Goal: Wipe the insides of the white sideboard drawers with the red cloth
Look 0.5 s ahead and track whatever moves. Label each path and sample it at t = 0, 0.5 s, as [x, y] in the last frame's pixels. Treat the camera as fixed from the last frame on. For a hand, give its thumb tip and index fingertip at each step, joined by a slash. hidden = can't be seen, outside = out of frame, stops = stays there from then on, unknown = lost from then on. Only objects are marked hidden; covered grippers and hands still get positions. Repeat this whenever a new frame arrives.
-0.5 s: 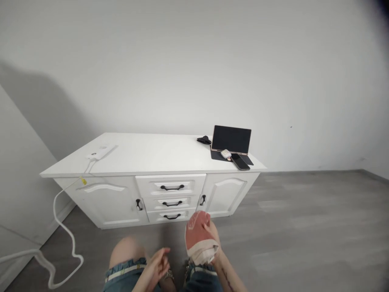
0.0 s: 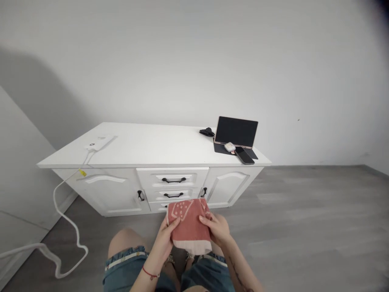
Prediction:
left hand: [180, 218]/[179, 210] [179, 216]/[173, 203]
right hand: [200, 218]/[198, 219] [200, 205]/[194, 202]

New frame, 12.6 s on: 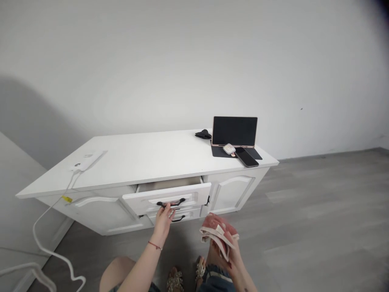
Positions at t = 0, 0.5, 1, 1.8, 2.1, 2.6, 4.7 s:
red patterned cloth: hidden hidden [189, 270] [184, 288] [185, 289] hidden [221, 254]
white drawer with black handle: [178, 211] [178, 211] [178, 211] [178, 211] [178, 211] [178, 211] [173, 218]
white drawer with black handle: [170, 199] [170, 189] stops
left hand: [170, 203]/[168, 205] [171, 190]/[168, 193] [178, 268]/[181, 252] [176, 291]/[177, 268] [175, 290]/[173, 274] outside/[170, 288] [174, 224]/[172, 223]

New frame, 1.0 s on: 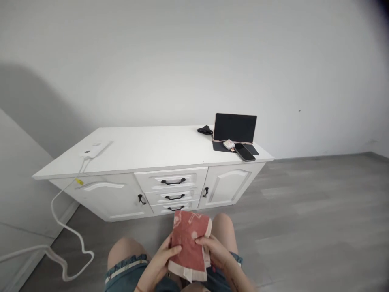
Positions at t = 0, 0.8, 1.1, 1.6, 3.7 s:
red patterned cloth: [190, 243] [185, 258] [185, 260] hidden [217, 234]
white drawer with black handle: [174, 196] [174, 196] [174, 196] [174, 196] [173, 206]
left hand: [181, 241]/[183, 230] [179, 260]/[179, 243] [177, 260]/[175, 249] [175, 268]/[172, 260] [174, 211]/[172, 210]
right hand: [197, 243]/[193, 234] [188, 252]/[183, 244] [190, 248]/[185, 246] unknown

